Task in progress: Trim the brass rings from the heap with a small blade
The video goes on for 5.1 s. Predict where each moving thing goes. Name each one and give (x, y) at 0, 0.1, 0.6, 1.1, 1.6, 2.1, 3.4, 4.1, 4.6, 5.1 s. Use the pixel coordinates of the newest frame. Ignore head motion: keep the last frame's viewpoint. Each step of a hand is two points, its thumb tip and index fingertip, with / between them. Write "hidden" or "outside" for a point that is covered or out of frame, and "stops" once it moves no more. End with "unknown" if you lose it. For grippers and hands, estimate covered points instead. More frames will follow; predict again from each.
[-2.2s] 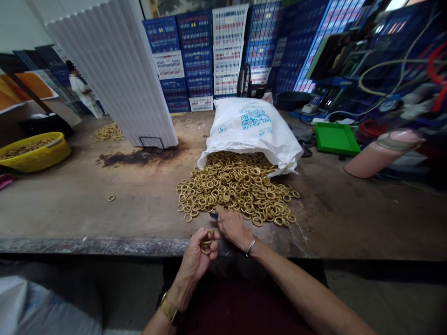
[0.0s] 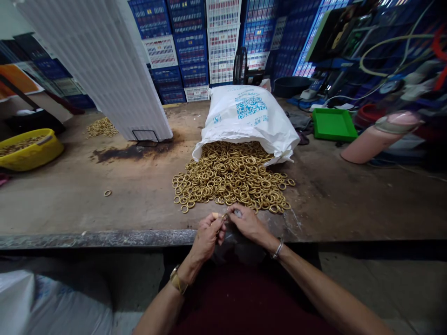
small trimming blade: (237, 212) (231, 219) (229, 221) (235, 207) (233, 209) (242, 205) (234, 223) (236, 209) (242, 199) (241, 211)
left hand: (223, 217)/(224, 222) (223, 216)/(224, 223) (222, 217)/(223, 226) (219, 219)/(220, 228) (214, 218)/(214, 222) (229, 222)/(232, 218) (229, 217)/(229, 225) (228, 222)/(228, 230) (219, 217)/(224, 221) (226, 214)/(226, 210)
right hand: (229, 215)/(228, 218) (230, 222)/(228, 225) (232, 226)/(228, 227) (232, 210)/(237, 206) (235, 212)/(233, 209) (232, 213)/(234, 214) (237, 226)/(232, 229) (241, 213)/(238, 211) (243, 201)/(241, 201) (230, 215)/(233, 221)

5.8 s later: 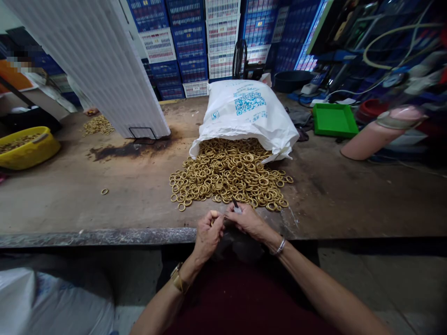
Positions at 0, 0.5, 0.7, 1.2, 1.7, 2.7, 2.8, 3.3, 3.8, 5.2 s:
small trimming blade: (236, 206) (236, 205) (236, 205) (237, 206) (229, 220) (228, 214) (233, 206) (240, 197) (240, 208) (238, 209)
left hand: (223, 216)/(223, 221) (221, 216)/(223, 222) (220, 217)/(221, 222) (221, 217)/(220, 223) (221, 217)/(220, 222) (217, 220)/(217, 227) (214, 216)/(215, 225) (213, 221)/(214, 217) (221, 214)/(220, 212) (222, 215)/(223, 218)
right hand: (225, 213)/(230, 215) (226, 211)/(229, 214) (225, 211)/(227, 214) (227, 211)/(226, 213) (230, 223)/(225, 226) (230, 217)/(226, 215) (236, 210)/(232, 206) (239, 199)/(241, 194) (232, 206)/(231, 207) (231, 210)/(230, 215)

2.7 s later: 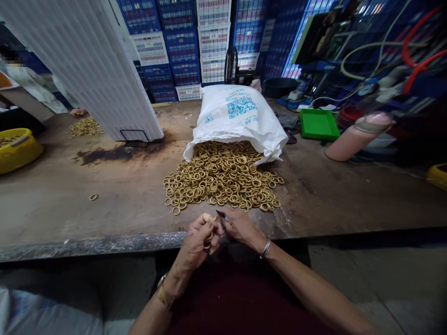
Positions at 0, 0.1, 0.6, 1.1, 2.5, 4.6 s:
small trimming blade: (223, 216) (228, 207) (235, 199) (235, 209) (233, 211) (241, 208)
handful of brass rings: (207, 242) (205, 236) (205, 237) (212, 234) (213, 234) hidden
left hand: (213, 222)/(212, 230) (209, 219)/(210, 228) (209, 223)/(209, 220) (216, 216)/(216, 215) (217, 217)/(219, 220) (232, 255)/(233, 254)
right hand: (226, 219)/(221, 217) (231, 212)/(227, 207) (233, 200)/(236, 196) (227, 208)/(226, 209) (226, 212)/(225, 216) (239, 212)/(238, 210)

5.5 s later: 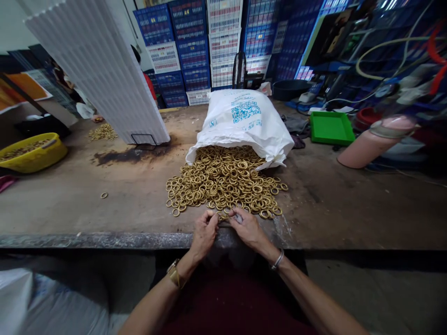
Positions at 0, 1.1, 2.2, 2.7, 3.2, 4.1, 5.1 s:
small trimming blade: (237, 217) (235, 216) (227, 222) (223, 215) (227, 207) (230, 214) (228, 213)
brass ring: hidden hidden hidden hidden (215, 215) (215, 223) (217, 228)
left hand: (219, 214)/(218, 222) (226, 221)/(227, 224) (224, 220)/(224, 226) (219, 220)/(220, 225) (212, 212)/(214, 221) (214, 217)/(214, 218) (216, 222)/(218, 226)
right hand: (231, 219)/(230, 218) (227, 215)/(228, 219) (229, 226)/(226, 227) (230, 220)/(226, 218) (218, 212)/(218, 220) (220, 217)/(221, 220) (218, 217)/(220, 219)

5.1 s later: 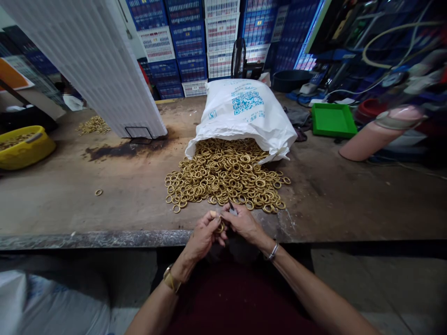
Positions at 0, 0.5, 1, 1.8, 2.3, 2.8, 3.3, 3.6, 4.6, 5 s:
small trimming blade: (232, 208) (235, 211) (228, 221) (218, 207) (215, 202) (237, 202) (231, 208) (230, 210) (220, 220) (207, 206)
brass ring: hidden hidden hidden hidden hidden (225, 213) (219, 217) (219, 219) (214, 219) hidden
left hand: (220, 219)/(221, 222) (219, 220)/(220, 223) (218, 223)/(219, 225) (204, 216)/(207, 223) (195, 212)/(200, 218) (210, 209)/(212, 209) (218, 217)/(219, 221) (217, 217)/(218, 225) (212, 219)/(214, 227) (202, 220)/(204, 228)
right hand: (221, 213)/(224, 215) (228, 214)/(227, 218) (226, 225)/(225, 230) (218, 211)/(216, 208) (219, 205)/(217, 203) (225, 207)/(226, 208) (220, 211)/(224, 217) (220, 214)/(222, 218) (223, 221)/(220, 223) (212, 209)/(211, 206)

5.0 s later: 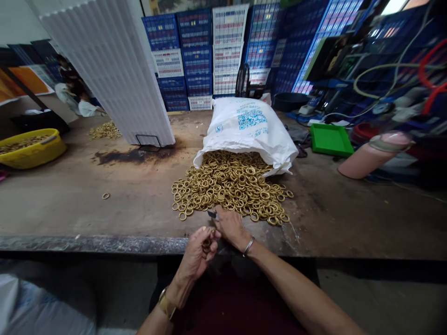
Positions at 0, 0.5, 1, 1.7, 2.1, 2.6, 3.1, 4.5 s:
small trimming blade: (213, 215) (220, 214) (240, 219) (239, 219) (242, 217) (238, 220) (232, 232) (228, 234)
left hand: (211, 228)/(212, 236) (201, 229)/(203, 235) (219, 237)/(222, 226) (221, 237)/(227, 235) (222, 232)/(224, 232) (230, 228)/(228, 236) (228, 226)/(228, 235) (224, 230)/(224, 239)
right hand: (218, 218)/(217, 215) (223, 219)/(222, 218) (230, 228)/(233, 231) (229, 229)/(231, 233) (231, 223)/(232, 221) (228, 223)/(230, 231) (235, 236)/(232, 238) (232, 238)/(228, 239)

